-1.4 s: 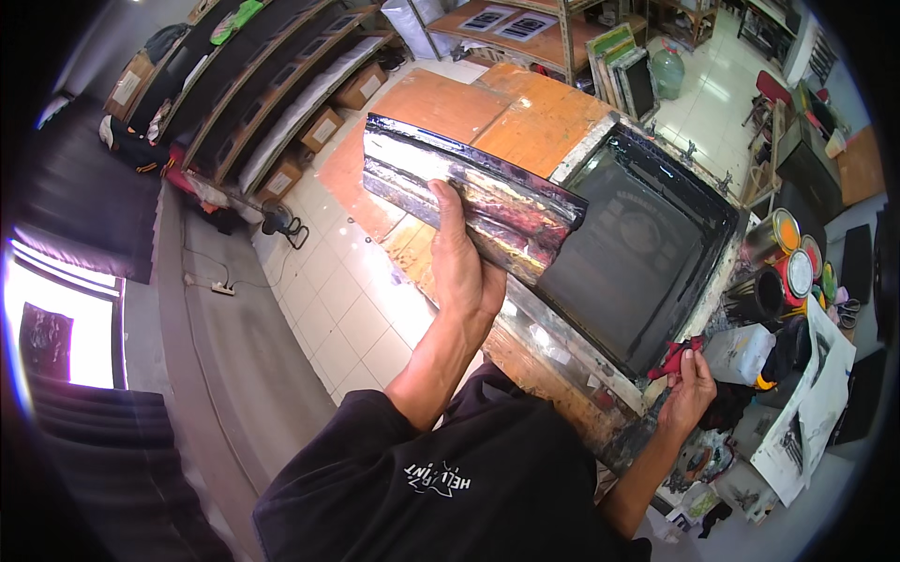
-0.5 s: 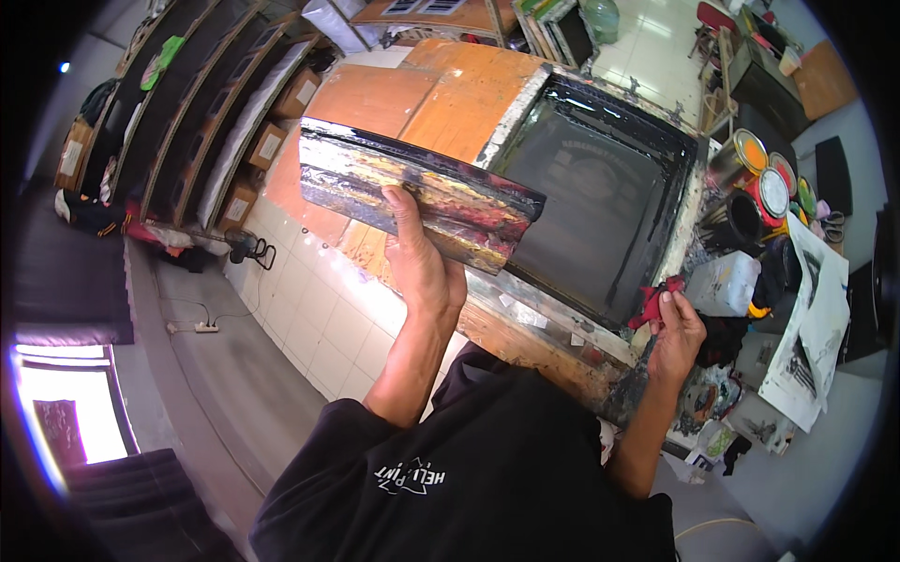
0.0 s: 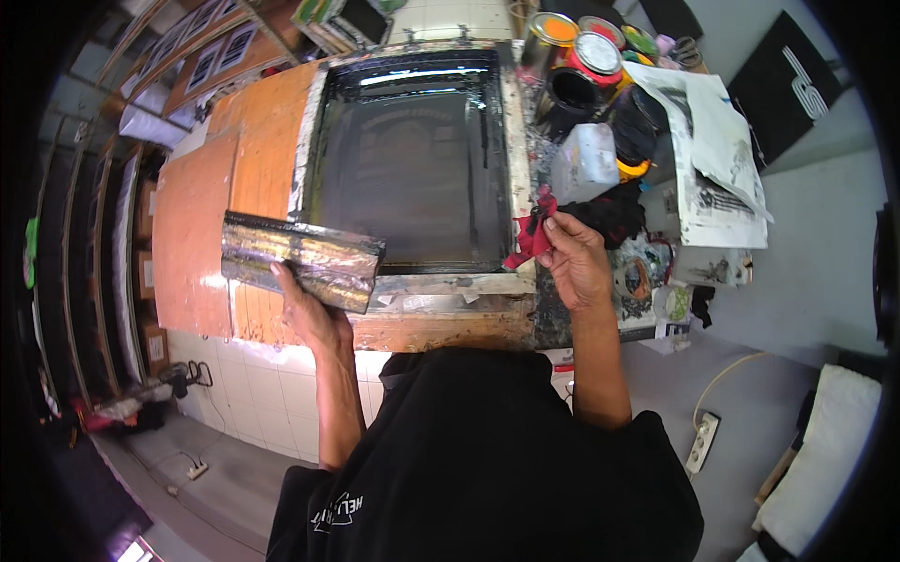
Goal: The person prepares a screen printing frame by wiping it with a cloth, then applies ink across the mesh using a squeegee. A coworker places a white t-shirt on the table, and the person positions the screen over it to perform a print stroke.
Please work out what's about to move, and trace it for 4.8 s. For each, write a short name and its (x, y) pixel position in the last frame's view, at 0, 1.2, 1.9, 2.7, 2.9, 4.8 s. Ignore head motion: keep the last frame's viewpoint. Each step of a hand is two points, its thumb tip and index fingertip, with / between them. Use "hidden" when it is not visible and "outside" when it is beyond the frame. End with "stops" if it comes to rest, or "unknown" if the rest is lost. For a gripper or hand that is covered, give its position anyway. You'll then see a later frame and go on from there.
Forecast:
ink-stained wooden squeegee: (302, 261) (314, 215) (348, 123) (426, 65) (427, 62) (408, 55)
small red rag: (533, 232) (655, 289) (659, 266) stops
large black cloth with red patches: (613, 215) (613, 215) (613, 215) (592, 221) (591, 228) (600, 216)
left hand: (272, 267)/(294, 247) (289, 207)/(284, 196) (324, 142)/(307, 137) (418, 55)/(407, 60) (419, 56)/(407, 60) unknown
right hand: (549, 220)/(540, 212) (661, 292)/(666, 291) (605, 242)/(617, 227) (598, 243)/(602, 233) (601, 245)/(605, 241) (595, 236)/(606, 230)

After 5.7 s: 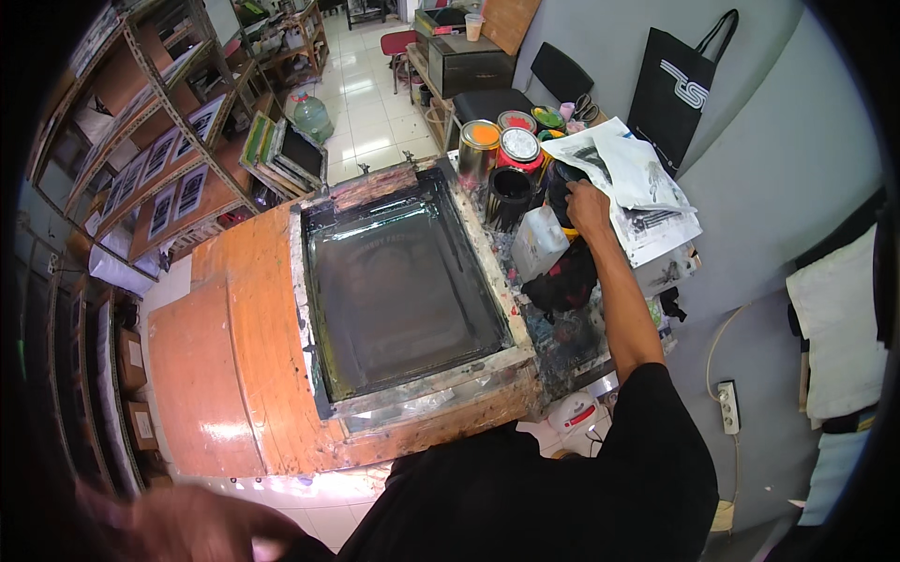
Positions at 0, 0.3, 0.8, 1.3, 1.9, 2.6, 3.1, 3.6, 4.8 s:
small dark ink-soaked rag: (564, 183) (571, 183) (589, 165) (462, 288) (469, 296) (463, 291) stops
smaller smudged white paper: (636, 169) (636, 169) (636, 169) (636, 169) (636, 169) (636, 169) (636, 169) (640, 174) (673, 180)
right hand: (569, 198)/(569, 187) (578, 201)/(577, 199) (592, 181)/(600, 175) (468, 264)/(467, 259) (484, 284)/(489, 273) (573, 281)/(576, 278) (571, 302)/(577, 282) (669, 228)/(664, 203) (704, 214)/(707, 212)

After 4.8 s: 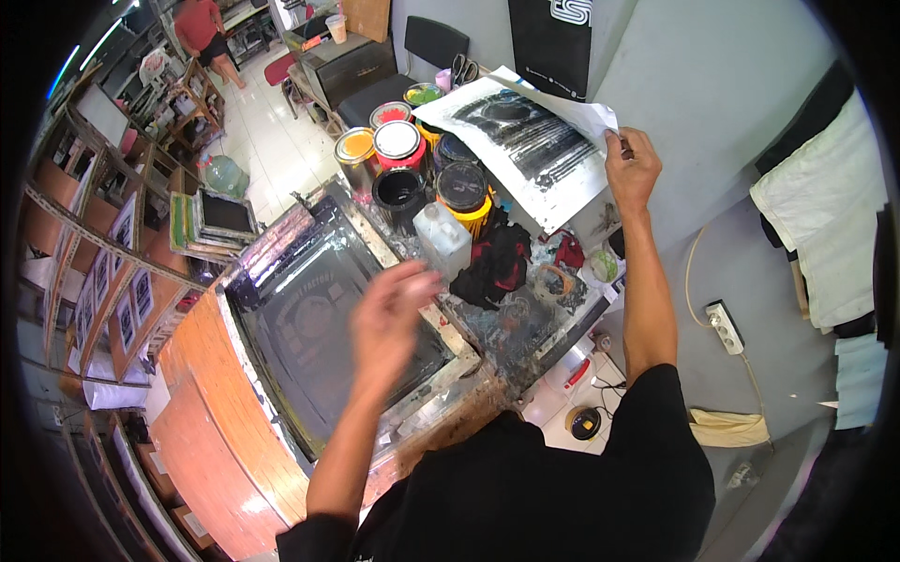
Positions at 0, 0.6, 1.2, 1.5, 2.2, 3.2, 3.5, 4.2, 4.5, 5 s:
large paper with black and blue test prints: (523, 143) (529, 146) (543, 225) (557, 289) (601, 413) (493, 410) (501, 433) (477, 469) (473, 463) (445, 474)
smaller smudged white paper: (562, 108) (545, 84) (536, 117) (523, 119) stops
left hand: (421, 283)/(417, 265) (548, 204)/(535, 197) (560, 284)/(557, 262) (566, 355)/(564, 329) (427, 473)/(448, 466) outside (307, 503)/(313, 496) (221, 550)/(221, 560) (286, 507)/(288, 498) (316, 447)/(330, 438)
right hand: (612, 136)/(616, 131) (595, 99)/(594, 92) (595, 144)/(588, 125) (639, 316)/(655, 251) (715, 415)/(716, 394) (545, 413)/(537, 405) (580, 425)/(568, 418) (562, 449)/(549, 444) (560, 444)/(548, 433) (513, 472)/(500, 456)

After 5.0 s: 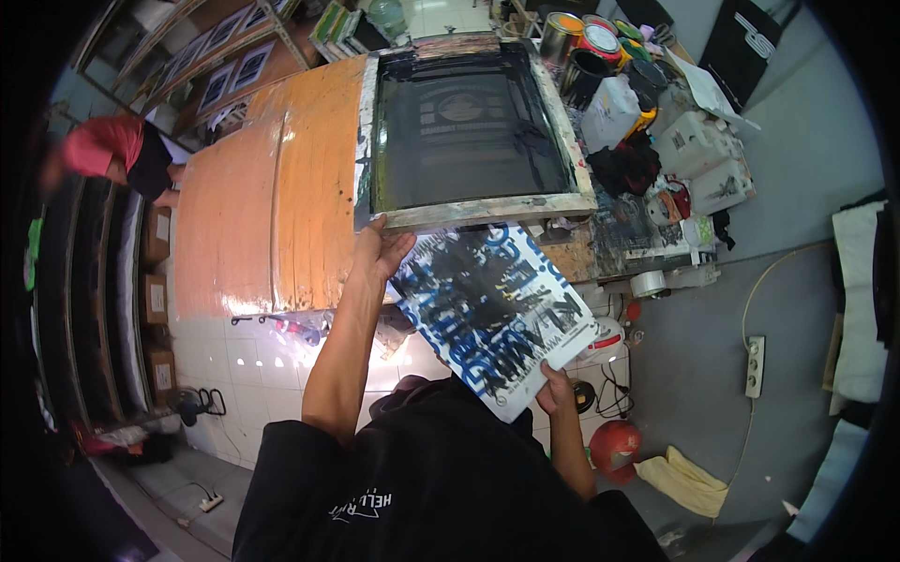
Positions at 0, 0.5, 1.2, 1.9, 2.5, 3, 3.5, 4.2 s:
small dark ink-soaked rag: (532, 143) (532, 143) (532, 143) (521, 140) (528, 123) stops
large paper with black and blue test prints: (489, 312) (485, 244) (446, 240) hidden hidden hidden hidden hidden
screen printing frame: (467, 133) (473, 128) (469, 138) (457, 146) (463, 151) stops
translucent plastic solvent jug: (610, 112) (610, 112) (610, 112) (610, 112) (610, 112) (608, 114) (600, 177) (598, 194)
left hand: (382, 214)/(397, 219) (375, 206)/(392, 216) (376, 221)/(389, 230) (374, 240)/(378, 252) (313, 261)/(297, 284) stops
right hand: (541, 360)/(534, 341) (487, 263)/(489, 250) (471, 243)/(470, 240) (532, 142)/(529, 137) (609, 128)/(662, 130) (596, 111)/(634, 78) (570, 146)/(592, 140) (569, 157)/(589, 140)

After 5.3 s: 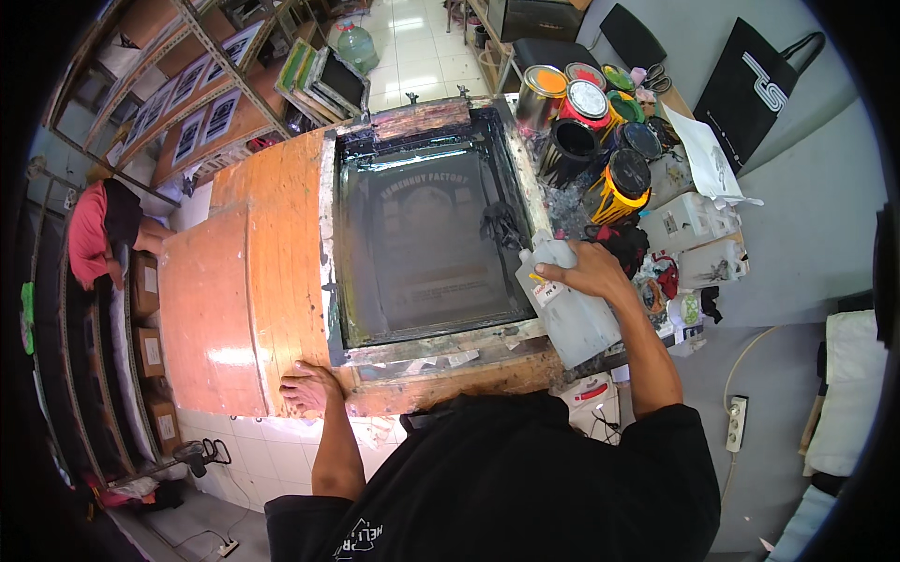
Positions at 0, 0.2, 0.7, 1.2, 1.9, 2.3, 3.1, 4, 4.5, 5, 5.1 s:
translucent plastic solvent jug: (568, 302) (570, 306) (572, 303) (593, 188) (585, 197) stops
large black cloth with red patches: (622, 246) (622, 246) (622, 246) (622, 246) (611, 252) (608, 253) (608, 245) (602, 256) stops
right hand: (541, 274)/(561, 240) (543, 279)/(556, 245) (549, 280)/(571, 250) (581, 201)/(620, 180) (601, 256)/(604, 255) (623, 266)/(619, 253) (595, 255)/(597, 254) (608, 270)/(615, 252) stops

